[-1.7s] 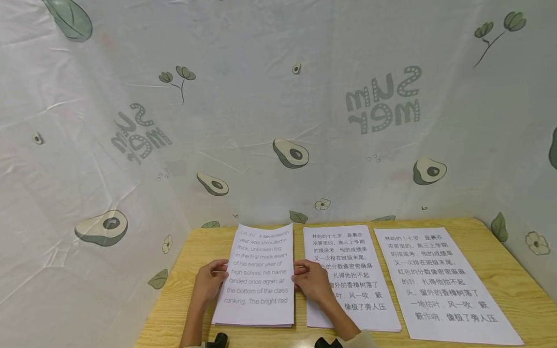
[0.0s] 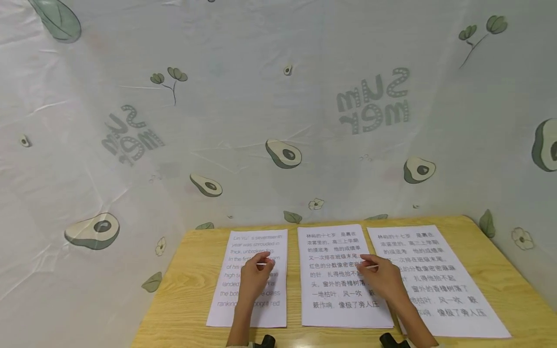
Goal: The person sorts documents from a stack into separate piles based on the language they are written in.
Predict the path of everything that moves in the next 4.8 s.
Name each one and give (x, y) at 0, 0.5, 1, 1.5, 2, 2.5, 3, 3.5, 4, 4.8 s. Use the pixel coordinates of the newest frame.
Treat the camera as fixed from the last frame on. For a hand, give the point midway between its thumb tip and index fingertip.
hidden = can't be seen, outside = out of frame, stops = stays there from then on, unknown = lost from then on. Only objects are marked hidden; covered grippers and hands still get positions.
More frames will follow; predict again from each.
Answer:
white sheet with Chinese text: (338, 272) (338, 272) (338, 272) (337, 269) (338, 270) (338, 270) (340, 270) (353, 268) (373, 271) (412, 274)
left hand: (277, 257) (301, 256) (309, 264) (307, 263) (308, 262) (309, 263) (308, 261) (319, 259) (338, 260) (373, 262)
right hand: (364, 261) (377, 264) (375, 268) (375, 267) (374, 266) (375, 265) (378, 264) (393, 258) (415, 259) (456, 263)

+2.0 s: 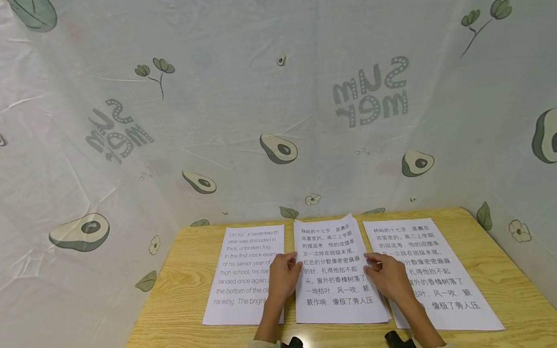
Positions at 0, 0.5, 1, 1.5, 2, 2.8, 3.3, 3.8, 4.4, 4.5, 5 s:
white sheet with Chinese text: (334, 268) (334, 267) (336, 267) (350, 264) (370, 267) (408, 270) (418, 270) (421, 272) stops
left hand: (304, 258) (305, 259) (304, 257) (315, 255) (334, 256) (369, 257) (381, 258) (383, 259) (376, 255) (370, 255) (339, 258)
right hand: (370, 261) (371, 261) (374, 259) (389, 254) (411, 254) (451, 257) (460, 259) (464, 260) (462, 261) (455, 260) (407, 259)

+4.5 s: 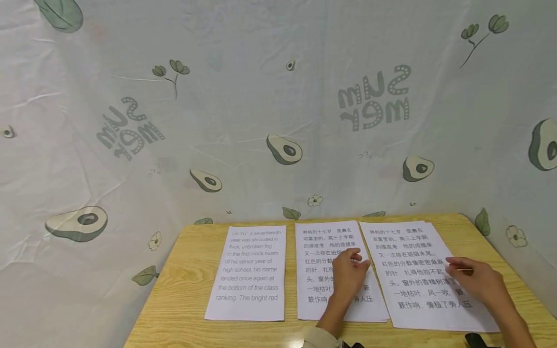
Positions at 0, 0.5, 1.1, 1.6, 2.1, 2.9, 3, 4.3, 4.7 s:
white sheet with Chinese text: (335, 268) (335, 268) (335, 268) (335, 268) (334, 269) (335, 270) (336, 270) (363, 265) (384, 266)
left hand: (370, 255) (339, 258) (309, 257) (305, 264) (304, 270) (307, 261) (306, 261) (330, 259) (349, 258)
right hand: (452, 262) (406, 260) (376, 261) (375, 264) (374, 266) (372, 264) (373, 264) (402, 256) (423, 257)

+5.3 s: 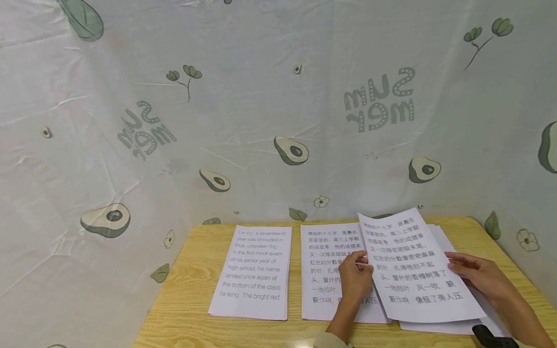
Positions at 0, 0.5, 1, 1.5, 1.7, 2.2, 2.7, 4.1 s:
white sheet with Chinese text: (411, 268) (422, 270) stops
left hand: (375, 259) (386, 262) (389, 263) (384, 261) (372, 259) (345, 259) (319, 258) (311, 267)
right hand: (445, 259) (459, 262) (467, 264) (473, 264) (468, 263) (417, 261) (392, 263) (381, 270)

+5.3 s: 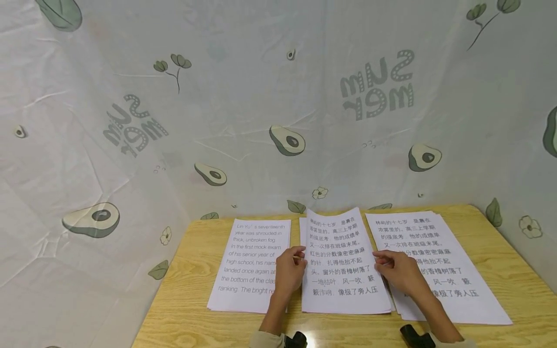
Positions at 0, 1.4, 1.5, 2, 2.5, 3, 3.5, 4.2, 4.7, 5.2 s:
white sheet with Chinese text: (340, 260) (353, 255) (358, 255) (389, 256) (410, 260) (424, 262) stops
left hand: (311, 254) (321, 251) (325, 251) (354, 251) (376, 253) (390, 253) (393, 255) (366, 250) (338, 252) (316, 251)
right hand: (379, 259) (395, 254) (400, 253) (434, 250) (455, 253) (470, 255) (475, 260) (449, 253) (397, 254) (384, 255)

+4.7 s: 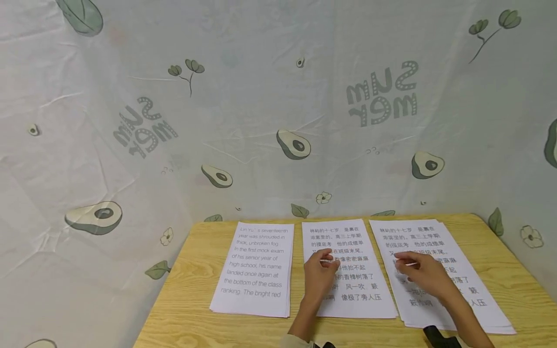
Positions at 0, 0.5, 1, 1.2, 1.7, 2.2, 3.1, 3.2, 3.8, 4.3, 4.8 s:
white sheet with Chinese text: (343, 265) (343, 265) (343, 265) (343, 265) (342, 265) (342, 265) (345, 263) (345, 263) (352, 260) (374, 259) (402, 263)
left hand: (340, 256) (319, 255) (312, 258) (314, 265) (316, 267) (315, 260) (313, 260) (313, 259) (318, 257) (338, 258) (365, 261)
right hand: (400, 260) (387, 261) (386, 264) (385, 265) (383, 266) (382, 265) (385, 263) (386, 262) (394, 259) (419, 257) (448, 262)

